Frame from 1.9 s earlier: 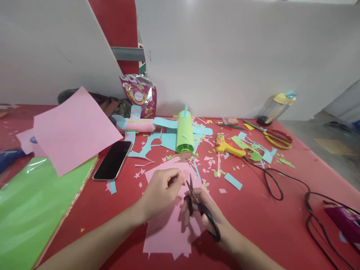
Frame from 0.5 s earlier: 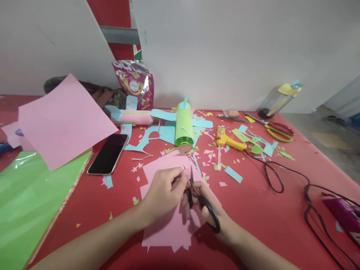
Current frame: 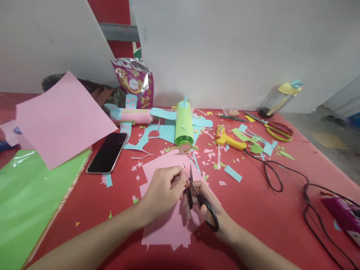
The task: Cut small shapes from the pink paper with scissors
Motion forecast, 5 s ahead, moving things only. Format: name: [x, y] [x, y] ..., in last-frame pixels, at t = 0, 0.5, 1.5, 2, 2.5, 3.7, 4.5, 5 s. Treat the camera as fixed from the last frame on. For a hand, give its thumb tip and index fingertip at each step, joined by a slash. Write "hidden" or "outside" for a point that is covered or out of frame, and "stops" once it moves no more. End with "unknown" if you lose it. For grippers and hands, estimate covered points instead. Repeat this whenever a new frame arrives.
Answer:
black-handled scissors: [195, 193] [194, 193] [194, 193] [195, 193] [195, 193] [196, 191] [213, 179] [214, 179]
small pink paper piece: [187, 172] [186, 172] [187, 173] [187, 173] [187, 174] [183, 169] [197, 187] [196, 188]
left hand: [186, 172]/[177, 188] [185, 172]/[173, 186] [186, 173]/[183, 188] [187, 173]/[184, 189] [187, 174]/[184, 190] [185, 169]/[181, 185] [196, 187]/[185, 201] [195, 191]/[193, 204]
right hand: [205, 207]/[187, 189] [203, 207]/[190, 193] [203, 205]/[190, 193] [203, 206]/[189, 192] [202, 206]/[189, 192] [198, 202]/[190, 188] [197, 188]/[207, 177] [199, 187]/[210, 176]

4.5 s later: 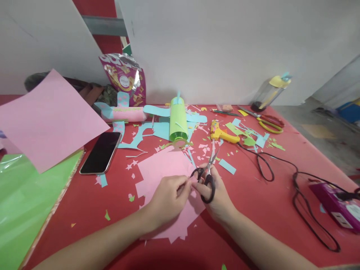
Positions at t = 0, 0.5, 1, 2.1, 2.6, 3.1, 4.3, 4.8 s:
black-handled scissors: [207, 172] [208, 172] [199, 174] [192, 189] stops
small pink paper piece: [192, 181] [191, 182] [180, 167] [181, 171] [183, 172] [185, 174] stops
left hand: [191, 180]/[180, 195] [190, 184]/[189, 197] [180, 168]/[176, 181] [181, 169]/[172, 184] [183, 172]/[174, 187] [185, 173]/[178, 189] [186, 171]/[181, 188] [186, 172]/[182, 190]
right hand: [192, 181]/[202, 171] [194, 181]/[204, 169] [194, 179]/[195, 170] [194, 198]/[186, 185] [199, 199]/[188, 186] [200, 200]/[190, 186] [192, 193]/[189, 187] [192, 195]/[190, 189]

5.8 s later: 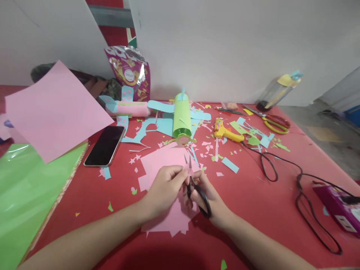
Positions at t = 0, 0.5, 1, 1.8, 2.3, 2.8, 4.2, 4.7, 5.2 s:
black-handled scissors: [193, 186] [193, 187] [193, 187] [207, 178] [209, 174] [206, 176] [193, 186] stops
small pink paper piece: [189, 170] [189, 171] [190, 170] [192, 186] [192, 182] [194, 178] [186, 168] stops
left hand: [190, 168]/[185, 187] [190, 169]/[186, 187] [190, 169]/[183, 186] [193, 189]/[183, 199] [189, 178]/[181, 188] [192, 175]/[184, 188] [185, 166]/[177, 181] stops
right hand: [194, 191]/[192, 186] [191, 192]/[191, 186] [189, 192]/[192, 183] [192, 187]/[201, 171] [194, 183]/[205, 170] [191, 185]/[202, 172] [198, 197]/[189, 185] [198, 196]/[189, 183] [197, 195]/[190, 184]

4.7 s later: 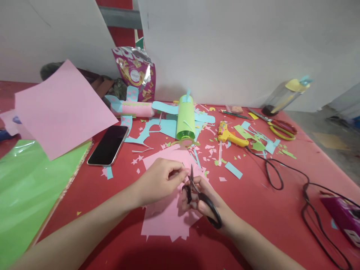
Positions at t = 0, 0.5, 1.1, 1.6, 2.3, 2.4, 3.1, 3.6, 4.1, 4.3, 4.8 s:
black-handled scissors: [195, 191] [195, 189] [194, 192] [194, 192] [193, 191] [193, 191] [193, 190] [193, 190] [194, 187] [198, 182] [208, 180]
small pink paper piece: [190, 172] [188, 171] [186, 171] [185, 171] [183, 170] [183, 170] [184, 169] [184, 170] [186, 169] [186, 170] [195, 184]
left hand: [187, 171]/[179, 184] [187, 171]/[179, 185] [186, 172]/[175, 186] [185, 171]/[178, 185] [183, 171]/[177, 185] [183, 171]/[177, 184] [186, 171]/[180, 184] [186, 172]/[181, 185] [188, 169]/[185, 181] [187, 166]/[183, 179] [196, 183]/[182, 195]
right hand: [201, 204]/[192, 189] [201, 202]/[192, 190] [200, 202]/[190, 191] [200, 198]/[191, 194] [197, 196]/[191, 194] [196, 196]/[192, 194] [197, 195]/[192, 193] [199, 196]/[191, 193] [198, 195]/[191, 188] [197, 189]/[196, 181] [194, 187]/[204, 176]

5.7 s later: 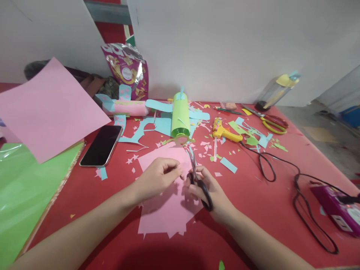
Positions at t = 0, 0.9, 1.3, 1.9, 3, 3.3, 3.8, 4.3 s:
black-handled scissors: [196, 178] [193, 188] [193, 187] [194, 190] [194, 190] [194, 191] [194, 189] [194, 186]
small pink paper piece: [184, 167] [184, 171] [186, 172] [186, 174] [185, 174] [185, 175] [185, 174] [187, 171]
left hand: [184, 168]/[171, 180] [185, 172]/[175, 186] [186, 173]/[177, 188] [186, 174]/[176, 185] [185, 174]/[179, 187] [186, 176]/[179, 190] [186, 176]/[180, 190] [189, 172]/[184, 188]
right hand: [187, 185]/[193, 175] [188, 198]/[190, 184] [191, 199]/[191, 184] [194, 203]/[192, 187] [195, 199]/[190, 189] [196, 202]/[189, 189] [196, 201]/[190, 190] [193, 195]/[192, 188]

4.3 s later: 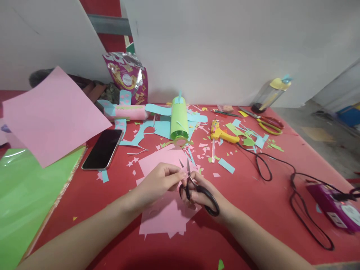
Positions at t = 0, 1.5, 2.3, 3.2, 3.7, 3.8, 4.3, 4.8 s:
black-handled scissors: [192, 186] [191, 187] [202, 175] [199, 180] [203, 176] [203, 176] [191, 185] [190, 189]
small pink paper piece: [185, 172] [185, 173] [189, 184] [188, 185] [190, 180] [191, 179] [176, 160] [181, 167]
left hand: [188, 172]/[183, 187] [186, 171]/[181, 187] [189, 185]/[177, 195] [185, 183]/[180, 192] [191, 180]/[181, 191] [191, 179]/[183, 191] [176, 161]/[174, 170] [180, 167]/[174, 179]
right hand: [191, 194]/[190, 187] [186, 194]/[190, 187] [192, 181]/[198, 172] [187, 190]/[195, 175] [190, 184]/[199, 172] [191, 183]/[199, 172] [188, 191]/[188, 183] [188, 198]/[187, 187]

